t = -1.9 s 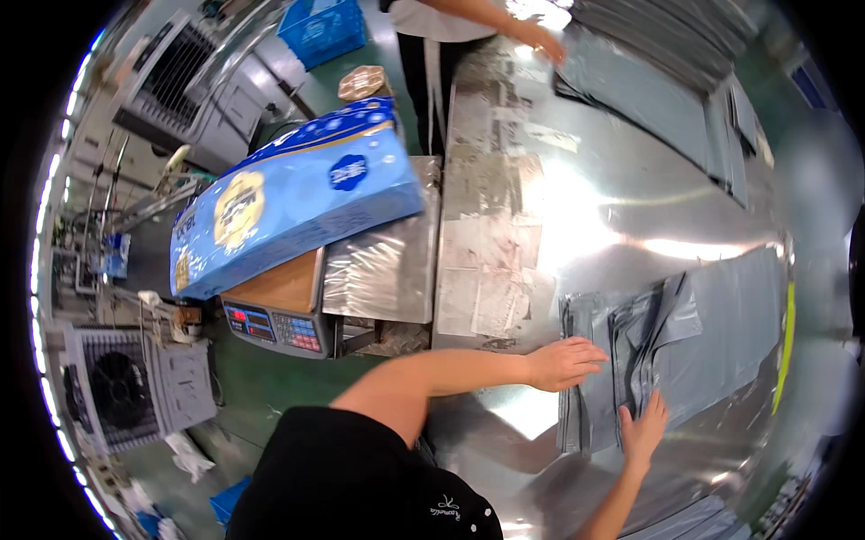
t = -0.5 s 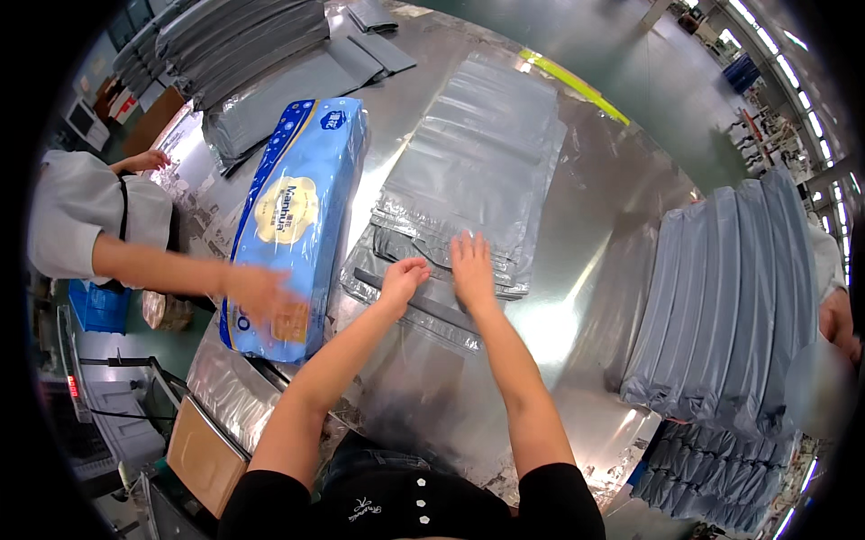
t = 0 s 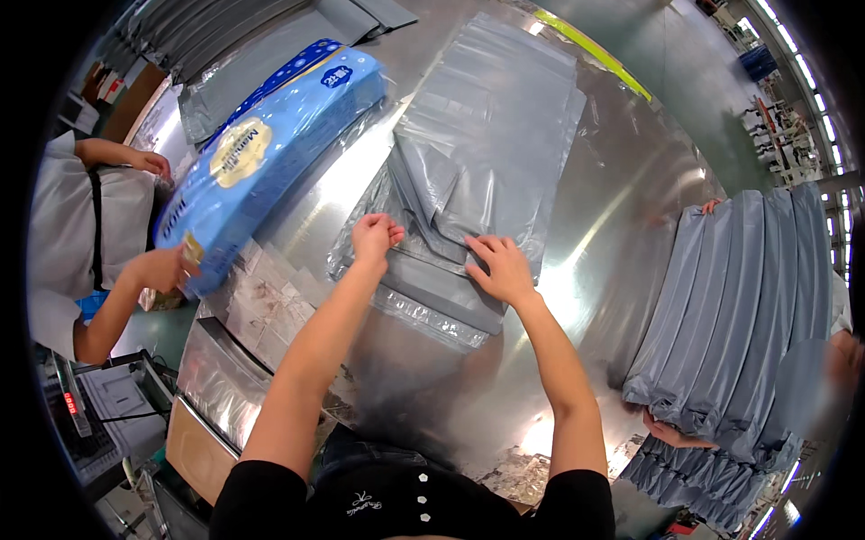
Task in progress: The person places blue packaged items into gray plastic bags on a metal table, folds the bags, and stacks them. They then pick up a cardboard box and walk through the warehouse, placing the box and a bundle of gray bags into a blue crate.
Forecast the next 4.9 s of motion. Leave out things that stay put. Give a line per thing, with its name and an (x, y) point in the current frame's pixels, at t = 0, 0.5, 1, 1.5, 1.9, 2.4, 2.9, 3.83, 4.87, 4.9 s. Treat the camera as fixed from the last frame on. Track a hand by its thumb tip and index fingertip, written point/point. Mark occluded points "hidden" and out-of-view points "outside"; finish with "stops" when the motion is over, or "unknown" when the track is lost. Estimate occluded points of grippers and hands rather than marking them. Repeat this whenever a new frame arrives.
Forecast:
blue tissue pack: hidden hidden hidden hidden hidden hidden (175, 506) (177, 444) (206, 441) (211, 442)
stack of flat gray mailer bags: (476, 175) (478, 179) (475, 176) (469, 171) (464, 197) (452, 213) (383, 170) stops
gray mailer bag: hidden hidden hidden hidden (468, 194) (461, 203) (424, 197) stops
left hand: (387, 207)/(388, 217) (365, 210)/(364, 209) (374, 299)/(384, 278) (347, 227)/(366, 233) (353, 261)/(338, 249) (355, 301)/(324, 284) (331, 449)/(334, 447) (167, 502)/(157, 514) (207, 477)/(199, 466) (206, 478)/(198, 466)
right hand: (467, 265)/(472, 241) (475, 236)/(471, 219) (480, 228)/(480, 219) (433, 313)/(436, 292) (483, 336)/(511, 328) (468, 394)/(482, 385) (461, 406)/(468, 405) (325, 392)/(319, 380) (260, 490)/(268, 439) (263, 497)/(274, 444)

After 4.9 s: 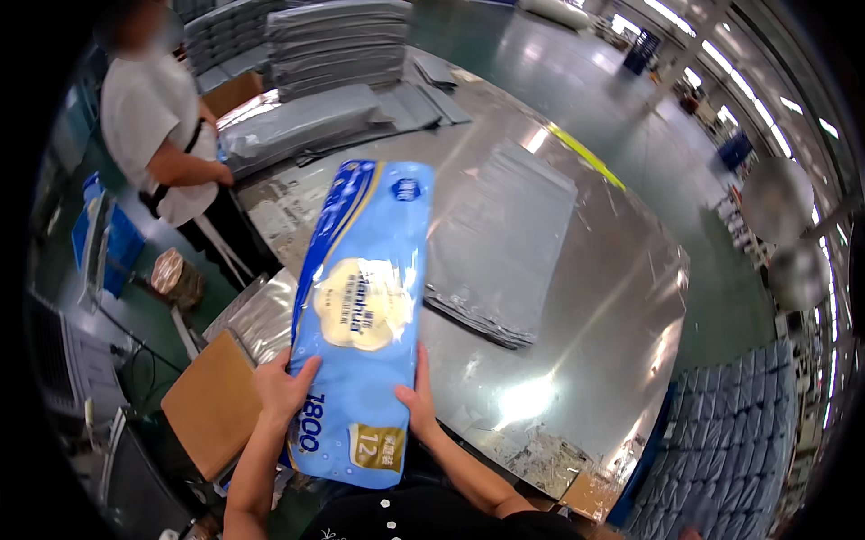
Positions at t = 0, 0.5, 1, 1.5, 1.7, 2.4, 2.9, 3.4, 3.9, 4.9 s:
blue tissue pack: (361, 316) (488, 349) (470, 336) (456, 327) (456, 327) (456, 327) (456, 327) hidden hidden hidden
gray mailer bag: (500, 246) (500, 246) (500, 246) (514, 214) (504, 220) (517, 230) (478, 302) (486, 289) (510, 261) (506, 288)
left hand: (315, 360)/(301, 351) (450, 293)/(460, 278) (452, 266)/(451, 262) (465, 220)/(462, 217) (434, 250)/(436, 245) (458, 244)/(455, 242) (389, 404)/(393, 399) (423, 405)/(424, 404) (442, 388)/(438, 400) (434, 391)/(441, 400)
right hand: (393, 385)/(418, 342) (556, 321)/(577, 302) (510, 287)/(512, 283) (476, 235)/(487, 226) (544, 262)/(549, 252) (534, 288)/(526, 284) (490, 427)/(497, 427) (509, 397)/(511, 401) (532, 404)/(540, 398) (444, 388)/(446, 389)

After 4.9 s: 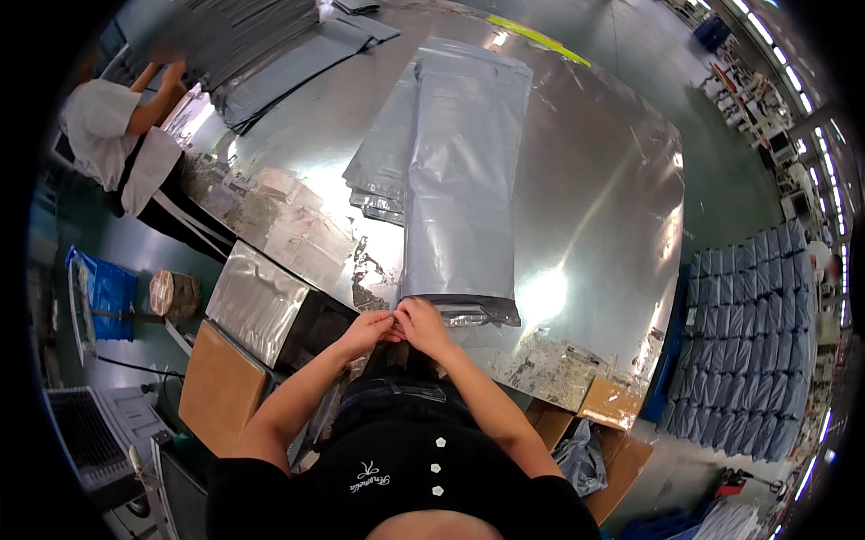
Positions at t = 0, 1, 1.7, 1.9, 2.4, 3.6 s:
gray mailer bag: (462, 189) (464, 186) (470, 181) (467, 179) (470, 165) (637, 216)
left hand: (392, 317)/(403, 324) (391, 320)/(399, 321) (429, 302)/(447, 295) (387, 288)/(397, 285) (376, 289)/(391, 276) (532, 240)/(536, 230)
right hand: (399, 312)/(402, 311) (400, 315)/(402, 312) (549, 356)/(539, 336) (516, 308)/(500, 289) (525, 293)/(522, 280) (649, 271)/(656, 278)

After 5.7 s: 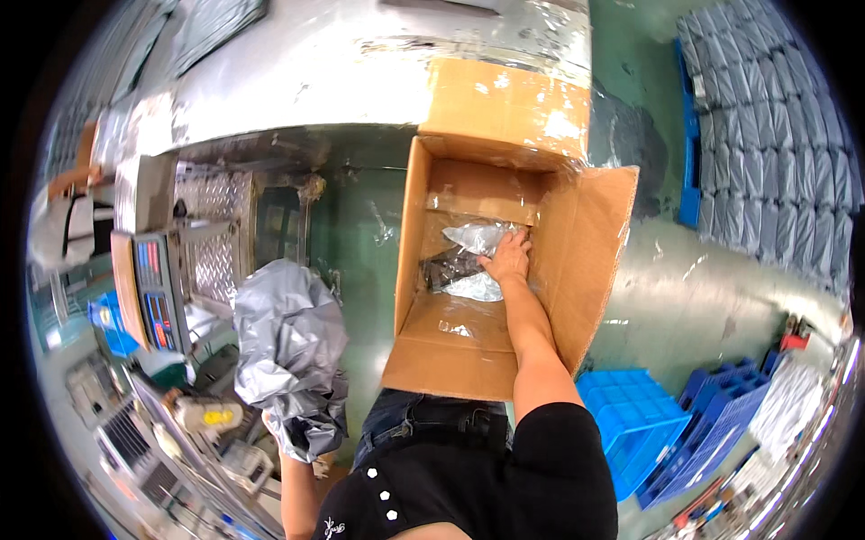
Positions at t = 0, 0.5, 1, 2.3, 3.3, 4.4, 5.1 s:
crumpled gray plastic bags: hidden hidden (490, 480) (784, 163) hidden hidden hidden
clear plastic strips: (466, 263) (469, 267) (480, 317) (754, 102) hidden hidden hidden
right hand: (488, 255)/(509, 237) (447, 255)/(434, 255) (457, 320)/(462, 313) (762, 115)/(754, 92) outside unknown

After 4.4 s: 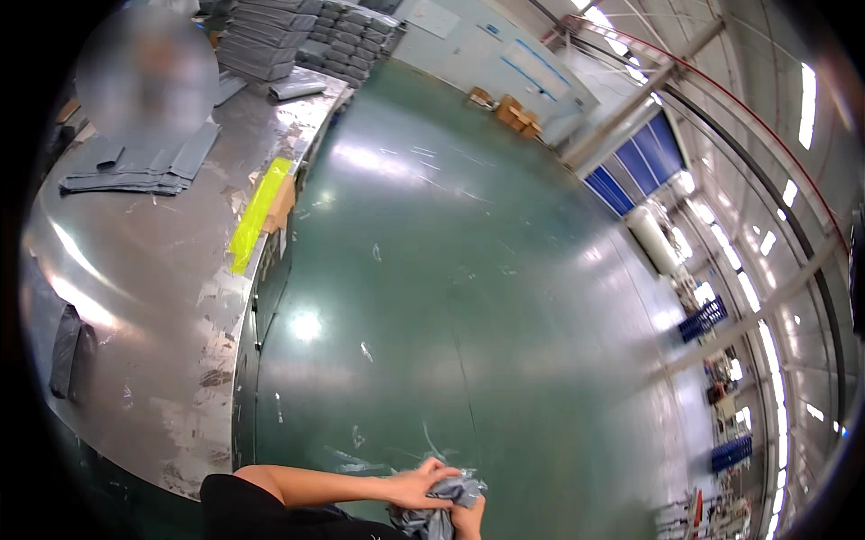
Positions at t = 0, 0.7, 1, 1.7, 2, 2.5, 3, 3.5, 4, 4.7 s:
crumpled gray plastic bags: (439, 505) (479, 233) (466, 158) (415, 108) (385, 76) (370, 53) (325, 46) (278, 35) (239, 25) (233, 18)
left hand: (447, 500)/(457, 472) (460, 189)/(466, 192) (379, 144)/(393, 148) (405, 85)/(407, 93) (377, 64)/(371, 68) (361, 45)/(358, 47) (319, 54)/(314, 54) (270, 47)/(264, 49) (235, 29)/(232, 29) (196, 33)/(194, 35)
right hand: (442, 496)/(450, 482) (473, 232)/(472, 225) (459, 163)/(459, 159) (417, 104)/(416, 104) (384, 72)/(381, 72) (374, 51)/(370, 50) (326, 39)/(320, 40) (281, 21)/(276, 22) (240, 23)/(237, 25) (236, 16)/(238, 17)

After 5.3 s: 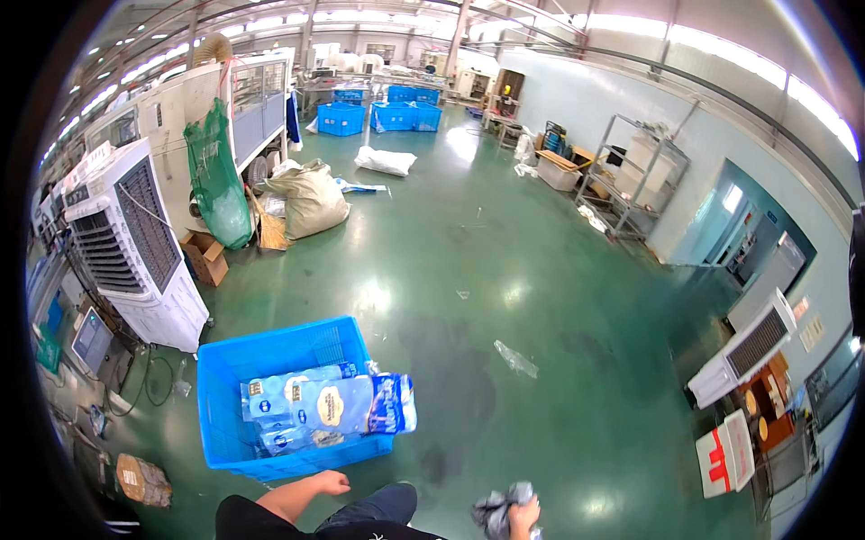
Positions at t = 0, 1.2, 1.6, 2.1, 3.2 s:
crumpled gray plastic bags: (503, 513) (478, 221) (460, 199) (416, 162) (325, 148)
left hand: (343, 495)/(340, 492) (398, 264)/(396, 270) (384, 209)/(380, 214) (366, 169)/(363, 173) (294, 149)/(291, 147)
right hand: (510, 506)/(519, 502) (481, 219)/(483, 217) (458, 198)/(461, 200) (414, 159)/(416, 158) (325, 145)/(326, 145)

